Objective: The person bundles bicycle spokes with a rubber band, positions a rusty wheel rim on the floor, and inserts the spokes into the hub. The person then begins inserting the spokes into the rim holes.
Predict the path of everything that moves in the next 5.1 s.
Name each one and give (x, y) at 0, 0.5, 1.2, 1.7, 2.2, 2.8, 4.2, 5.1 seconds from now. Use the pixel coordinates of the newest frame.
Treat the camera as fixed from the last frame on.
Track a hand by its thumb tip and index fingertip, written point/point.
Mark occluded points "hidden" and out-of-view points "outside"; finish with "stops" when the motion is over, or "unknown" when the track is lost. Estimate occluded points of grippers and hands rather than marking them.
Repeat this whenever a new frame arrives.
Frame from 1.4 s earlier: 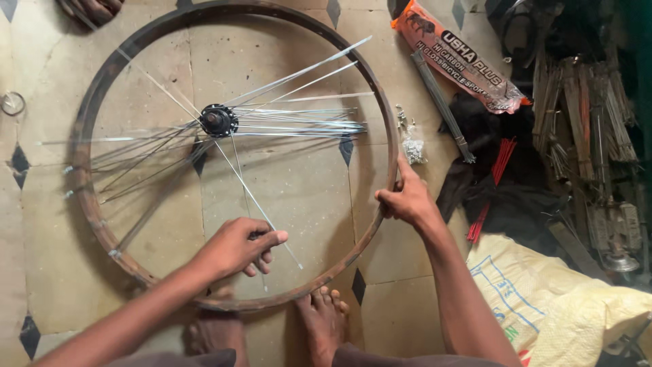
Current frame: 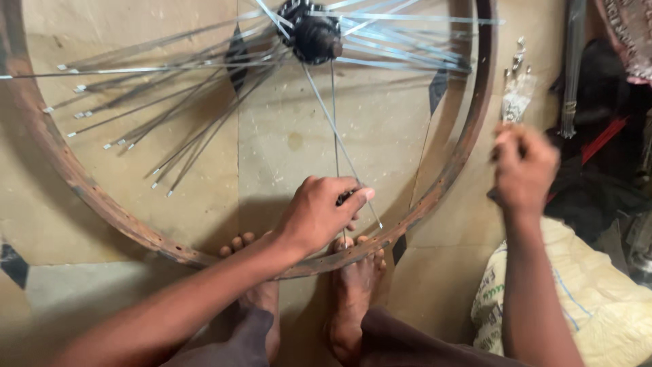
rusty wheel rim: (397, 230) (385, 228) (388, 233) (385, 233) (384, 231) (386, 223) stops
black wheel hub with spokes: (311, 33) (322, 53) (316, 70) hidden hidden (330, 73) (322, 67) (298, 57)
steel bicycle spoke: (341, 143) (336, 142) (333, 146) (336, 145) (334, 146) (343, 153) (346, 151) (341, 160)
left hand: (369, 193)/(360, 203) (363, 191)/(349, 202) (360, 197)/(349, 204) (360, 198)/(349, 205) (359, 196)/(346, 207) (346, 236)/(357, 209) (343, 241)/(351, 231) (347, 243)/(350, 236)
right hand: (502, 135)/(495, 133) (367, 299)/(349, 281) (360, 276)/(355, 274) (362, 269)/(356, 267) (362, 265)/(357, 264) (358, 257)/(358, 253) (380, 256)/(372, 251) (374, 242)/(373, 241)

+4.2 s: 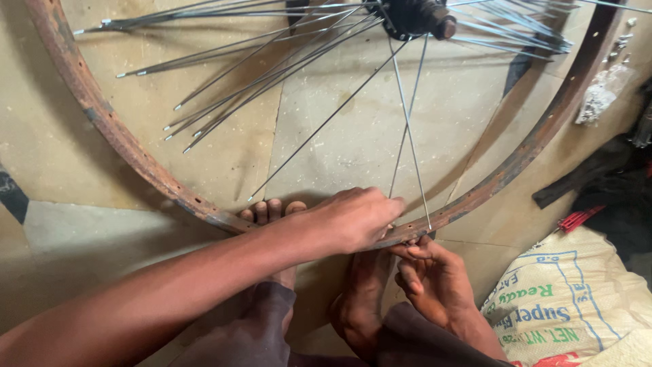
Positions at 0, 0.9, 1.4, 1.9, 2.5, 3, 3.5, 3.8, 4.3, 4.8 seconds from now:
rusty wheel rim: (442, 217) (438, 211) (436, 226) (440, 230) (447, 224) (436, 219) (423, 222) (428, 223) stops
black wheel hub with spokes: (413, 14) (376, 0) (384, 9) (393, 8) (390, 2) outside outside (379, 2) stops
left hand: (384, 229)/(393, 218) (387, 232)/(390, 224) (395, 238)/(399, 227) (402, 242)/(404, 230) (405, 233)/(410, 217) (386, 217)/(408, 208) (381, 227)/(396, 214) (394, 235)/(400, 218) (392, 228)/(397, 208) (395, 227)/(395, 215)
right hand: (419, 251)/(410, 243) (414, 235)/(411, 233) (394, 249)/(392, 239) (389, 250)/(388, 244) (613, 61)/(624, 52) (543, 161)/(543, 165) (397, 243)/(392, 247) (399, 241)/(392, 250) (397, 240)/(390, 249) (392, 244)/(384, 249)

